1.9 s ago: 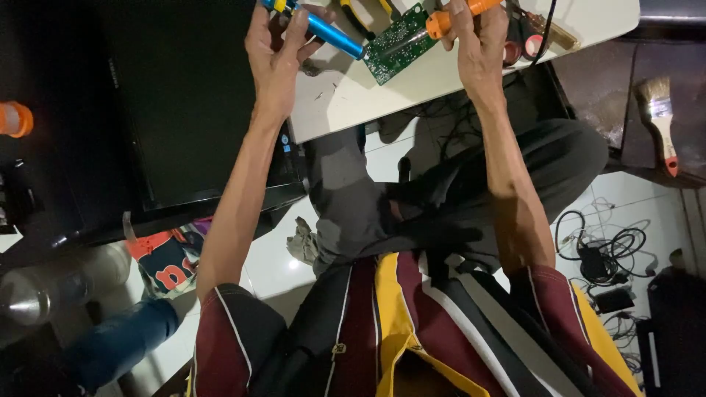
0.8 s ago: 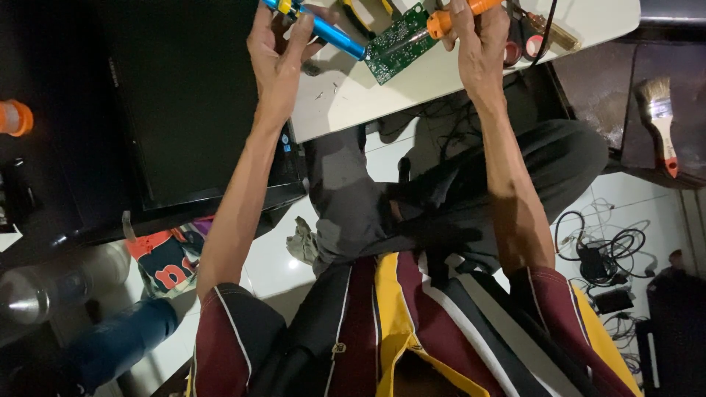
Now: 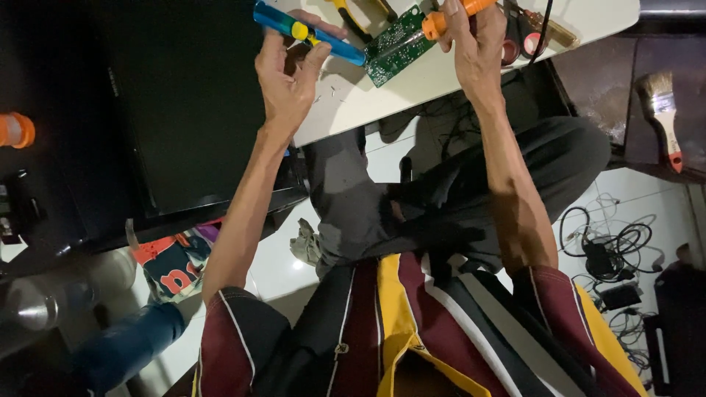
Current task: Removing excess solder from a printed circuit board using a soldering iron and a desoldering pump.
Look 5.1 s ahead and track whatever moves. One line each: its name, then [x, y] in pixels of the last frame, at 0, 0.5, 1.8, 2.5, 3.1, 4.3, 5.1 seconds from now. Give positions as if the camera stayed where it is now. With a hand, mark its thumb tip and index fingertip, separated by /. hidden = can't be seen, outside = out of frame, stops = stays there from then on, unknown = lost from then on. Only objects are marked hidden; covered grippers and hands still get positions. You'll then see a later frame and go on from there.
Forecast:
blue desoldering pump: [310, 34] [309, 36] [298, 41] [343, 38] [318, 29] [322, 17] [314, 22]
orange soldering iron: [439, 23] [439, 25] [475, 29] [453, 31] [464, 82] [458, 22] [446, 25]
left hand: [330, 51]/[316, 21] [331, 49]/[316, 21] [323, 20]/[320, 20] [372, 50]/[359, 52] outside/[339, 20] [307, 17]/outside [309, 23]/outside
right hand: [452, 9]/[444, 9] [452, 10]/[445, 14] [469, 50]/[482, 22] [426, 62]/[437, 46] [450, 100]/[472, 63] [478, 7]/[464, 7] [463, 9]/[450, 9]

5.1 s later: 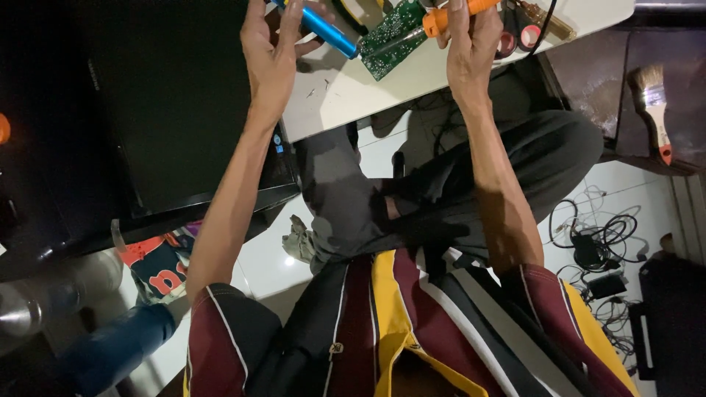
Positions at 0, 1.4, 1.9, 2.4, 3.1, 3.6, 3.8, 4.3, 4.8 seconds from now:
blue desoldering pump: [306, 15] [290, 26] [301, 94] [294, 86] [292, 78] [293, 76] [294, 76] [265, 105] [210, 126]
orange soldering iron: [440, 21] [440, 21] [439, 20] [438, 19] [437, 19] [436, 18] [436, 18] [456, 4] outside
left hand: [300, 16]/outside [299, 31]/[288, 7] [308, 97]/[297, 79] [297, 94]/[279, 74] [291, 86]/[275, 68] [295, 86]/[278, 66] [298, 84]/[280, 63] [204, 122]/[272, 110] [127, 142]/[216, 153]
right hand: [457, 5]/[444, 4] [456, 5]/[446, 14] [455, 2]/[446, 3] [454, 2]/[441, 1] [453, 3]/[440, 0] outside/[437, 0] [451, 1]/[444, 3] outside outside

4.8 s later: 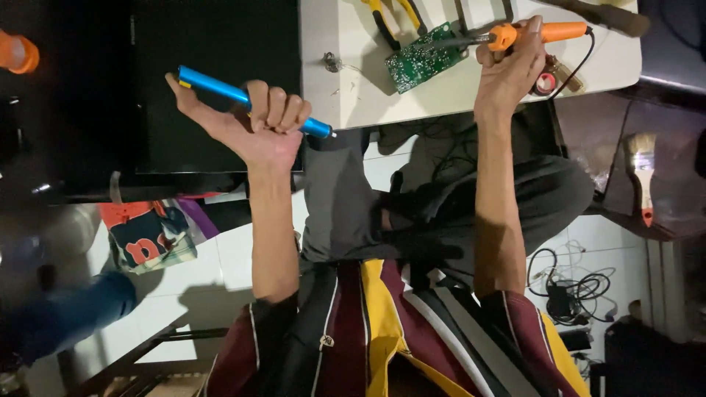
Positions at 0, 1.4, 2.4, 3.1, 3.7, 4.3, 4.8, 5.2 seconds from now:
blue desoldering pump: [256, 103] [300, 58] [313, 62] [321, 61] [306, 48] [336, 31] [326, 42] [325, 43]
orange soldering iron: [506, 37] [481, 37] [409, 70] [415, 72] [442, 90] [499, 46] [484, 50] [480, 52]
left hand: [175, 99]/[253, 130] [282, 48]/[285, 22] [290, 48]/[299, 41] [304, 51]/[307, 32] [290, 51]/[299, 16] [323, 35]/[335, 5] [325, 52]/[321, 24] [327, 53]/[317, 27]
right hand: [540, 32]/[524, 26] [510, 27]/[498, 25] [383, 98]/[399, 91] [391, 96]/[408, 86] [430, 106]/[438, 91] [527, 32]/[517, 37] [510, 33]/[500, 33] [506, 35]/[491, 45]

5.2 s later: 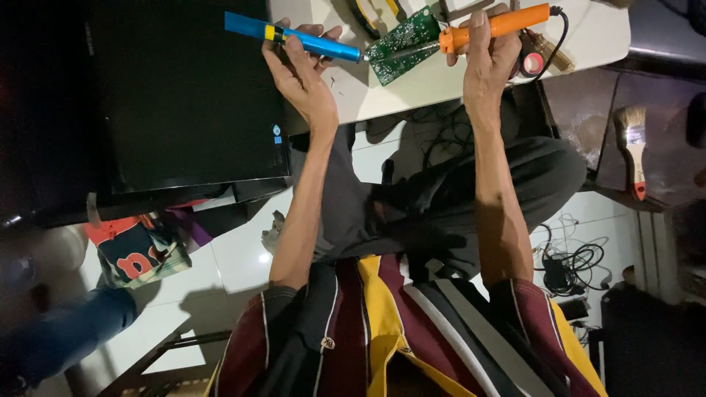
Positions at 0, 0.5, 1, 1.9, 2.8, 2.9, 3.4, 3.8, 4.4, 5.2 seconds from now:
orange soldering iron: [456, 39] [452, 40] [456, 37] [452, 42] [452, 49] [452, 49] [453, 51] [454, 51] [455, 50] [452, 57]
right hand: [480, 20]/[465, 31] [473, 23]/[460, 33] [480, 19]/[471, 26] [473, 24]/[468, 29] [472, 31]/[473, 37] [473, 31]/[473, 39] [474, 34]/[473, 46] [477, 34]/[473, 40] [476, 33]/[474, 37] [472, 42]/[466, 51]

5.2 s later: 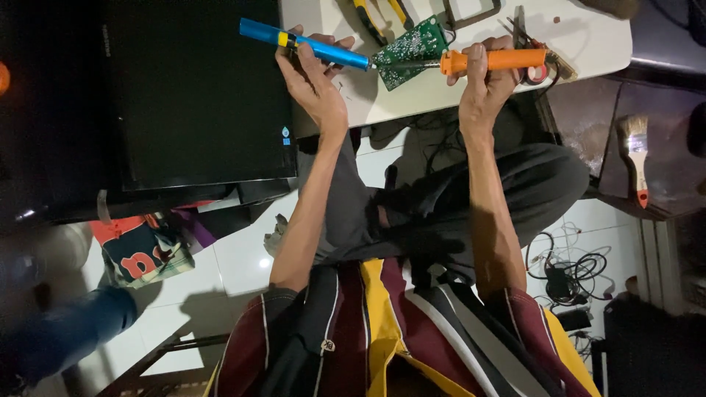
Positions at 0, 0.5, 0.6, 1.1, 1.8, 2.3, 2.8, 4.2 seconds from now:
orange soldering iron: [457, 63] [453, 73] [452, 76] [444, 89] stops
right hand: [476, 49]/[471, 57] [471, 61]/[473, 68] [467, 67]/[474, 72] [455, 86]/[462, 89] [456, 80]/[461, 82] stops

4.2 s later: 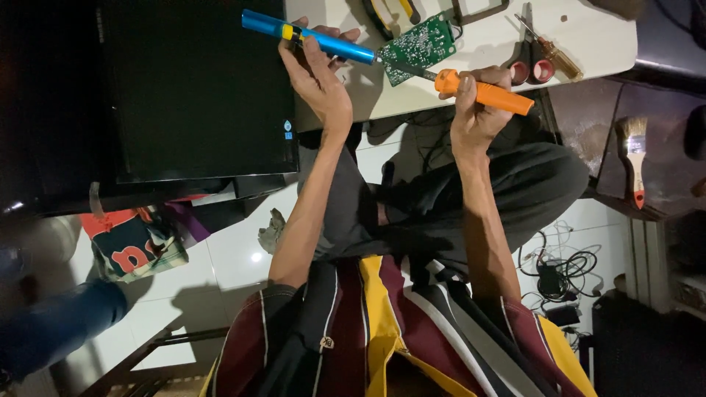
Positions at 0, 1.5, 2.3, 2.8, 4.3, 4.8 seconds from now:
blue desoldering pump: [309, 39] [316, 44] [319, 53] [322, 54] [292, 77] [323, 61]
orange soldering iron: [451, 83] [451, 81] [450, 81] [449, 80] [520, 129] [520, 129]
left hand: [314, 51]/[305, 22] [326, 53]/[313, 30] [332, 61]/[321, 41] [335, 59]/[325, 42] [215, 64]/[289, 105] [295, 46]/[327, 29]
right hand: [465, 76]/[469, 81] [464, 73]/[471, 80] [465, 74]/[471, 81] [465, 74]/[471, 81] [552, 135]/[532, 123] [548, 133]/[531, 123]

